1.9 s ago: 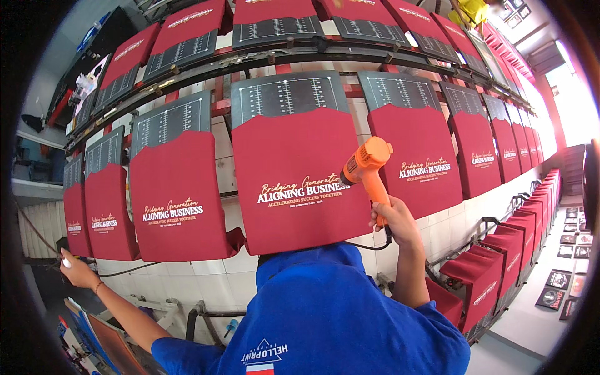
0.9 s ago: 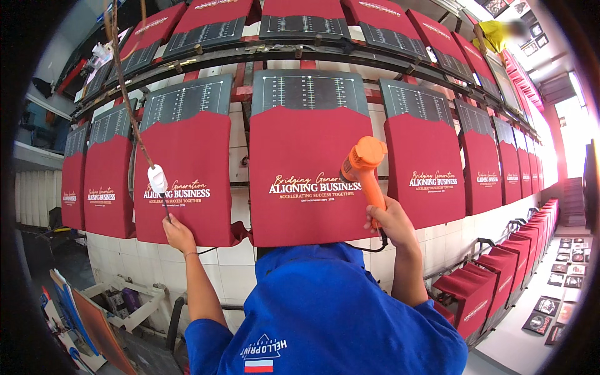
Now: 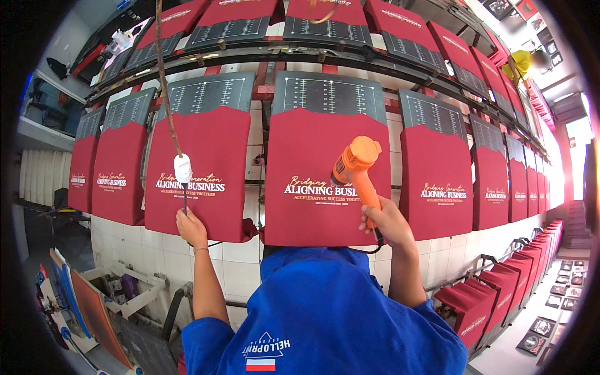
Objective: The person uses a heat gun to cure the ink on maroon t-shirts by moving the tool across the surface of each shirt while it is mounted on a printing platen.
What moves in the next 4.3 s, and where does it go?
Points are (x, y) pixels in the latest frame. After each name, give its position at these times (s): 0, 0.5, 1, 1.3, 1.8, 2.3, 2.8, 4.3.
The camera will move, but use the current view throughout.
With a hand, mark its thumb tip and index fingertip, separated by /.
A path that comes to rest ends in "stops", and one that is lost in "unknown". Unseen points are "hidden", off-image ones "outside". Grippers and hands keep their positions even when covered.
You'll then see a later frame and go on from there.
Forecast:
orange heat gun: (358, 166) (338, 171) (322, 170) (312, 169) (300, 165) (307, 186) (341, 189) (241, 177)
power cord with white socket: (183, 170) (154, 175) (129, 180) (149, 156) (150, 157) (152, 157) (145, 154) (96, 171)
left hand: (186, 209)/(185, 212) (163, 221)/(162, 221) (140, 223)/(140, 224) (146, 211)/(145, 212) (147, 211)/(146, 211) (148, 212)/(146, 212) (147, 209)/(147, 212) (103, 219)/(106, 225)
right hand: (362, 208)/(360, 208) (344, 213)/(344, 212) (328, 212)/(329, 213) (318, 211)/(319, 211) (302, 210)/(304, 210) (308, 229)/(309, 230) (337, 230)/(338, 231) (238, 219)/(240, 220)

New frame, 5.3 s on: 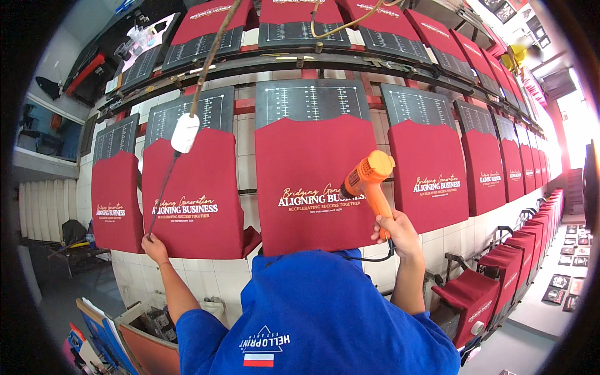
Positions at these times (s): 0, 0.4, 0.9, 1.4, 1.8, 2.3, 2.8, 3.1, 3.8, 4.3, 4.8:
orange heat gun: (370, 177) (357, 178) (335, 179) (319, 179) (305, 176) (292, 174) (298, 194) (310, 197) (357, 194) (385, 193) (278, 196)
power cord with white socket: (185, 134) (220, 142) (218, 133) (222, 136) (218, 131) (223, 134) (223, 132) (222, 134) (221, 134) (219, 136) (121, 156)
left hand: (150, 233)/(147, 233) (169, 234)/(160, 237) (169, 234)/(160, 237) (170, 232)/(161, 235) (170, 233)/(160, 236) (170, 232)/(161, 235) (171, 233)/(161, 236) (170, 233)/(161, 236) (169, 233)/(160, 236) (170, 235)/(161, 237) (124, 241)/(124, 244)
right hand: (377, 216)/(374, 215) (363, 218)/(361, 217) (348, 221)/(347, 219) (335, 221)/(334, 219) (319, 220)/(319, 219) (304, 220)/(305, 218) (315, 239)/(314, 235) (326, 242)/(325, 236) (362, 237)/(360, 233) (380, 233)/(380, 230) (284, 245)/(286, 234)

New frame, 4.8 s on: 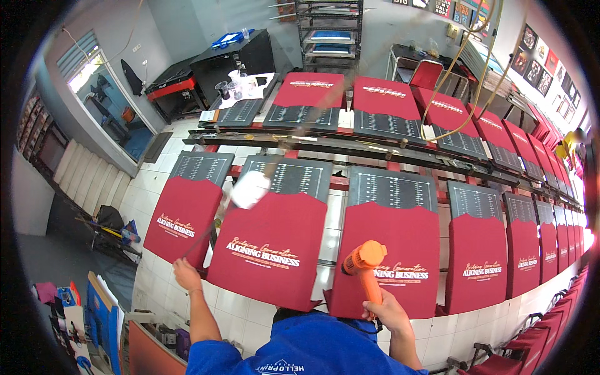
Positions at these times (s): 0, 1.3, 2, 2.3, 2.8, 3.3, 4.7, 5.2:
orange heat gun: (366, 263) (299, 247) (277, 240) (267, 240) (263, 234) (252, 234) (222, 224) (224, 243)
power cord with white socket: (249, 190) (143, 174) (189, 171) (176, 168) stops
left hand: (183, 260)/(180, 262) (138, 235)/(138, 238) (150, 237)/(148, 232) (159, 263)/(156, 258) (206, 329)/(209, 325) (210, 336)/(212, 336) (184, 311)/(188, 312) (175, 305)/(180, 305)
right hand: (363, 303)/(364, 295) (282, 280)/(288, 279) (265, 275)/(272, 273) (259, 274)/(265, 272) (253, 269)/(258, 267) (246, 270)/(250, 269) (213, 256)/(219, 255) (211, 274)/(218, 273)

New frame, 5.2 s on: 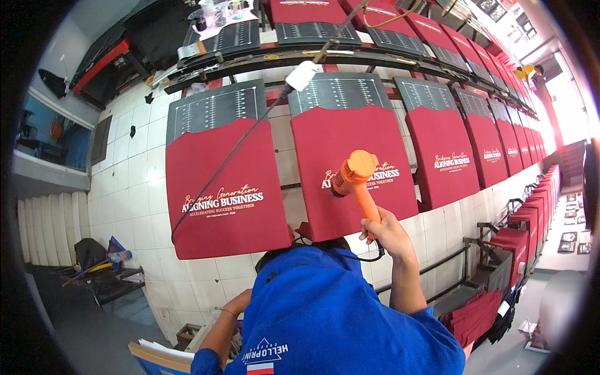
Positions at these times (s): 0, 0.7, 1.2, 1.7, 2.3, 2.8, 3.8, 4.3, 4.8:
orange heat gun: (356, 176) (419, 169) (408, 170) (278, 185) (250, 175) (238, 174) (203, 181) (191, 184) (177, 186)
power cord with white socket: (301, 76) (301, 76) (301, 76) (298, 82) (206, 53) (264, 47) (252, 47) (175, 77) (134, 82)
left hand: (264, 300)/(265, 295) (271, 306)/(270, 302) (247, 286)/(244, 286) (190, 212)/(186, 208) (151, 198)/(152, 204) (177, 164)/(175, 163) (171, 169)/(171, 168) (132, 208)/(135, 206) (118, 218)/(122, 218)
right hand: (362, 220)/(361, 216) (415, 203)/(414, 203) (405, 208)/(403, 208) (291, 231)/(290, 226) (249, 218)/(253, 217) (238, 218)/(243, 214) (208, 225)/(213, 219) (198, 226)/(204, 221) (186, 227)/(193, 222)

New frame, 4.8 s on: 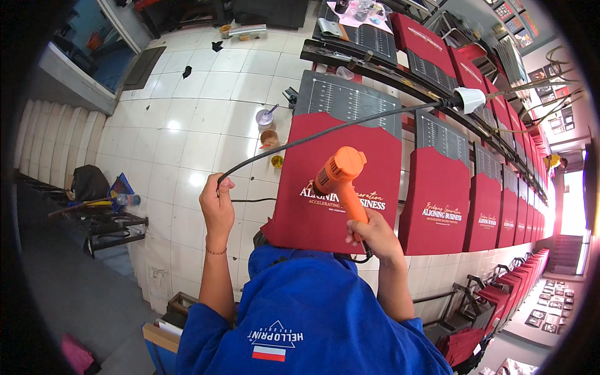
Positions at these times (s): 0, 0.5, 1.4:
orange heat gun: (343, 174) (325, 170) (345, 191)
power cord with white socket: (469, 99) (475, 116) (473, 125)
left hand: (225, 177)/(227, 179) (222, 185)/(223, 189) (242, 190)/(241, 194)
right hand: (347, 222)/(346, 216) (333, 217)/(333, 211) (349, 238)/(347, 231)

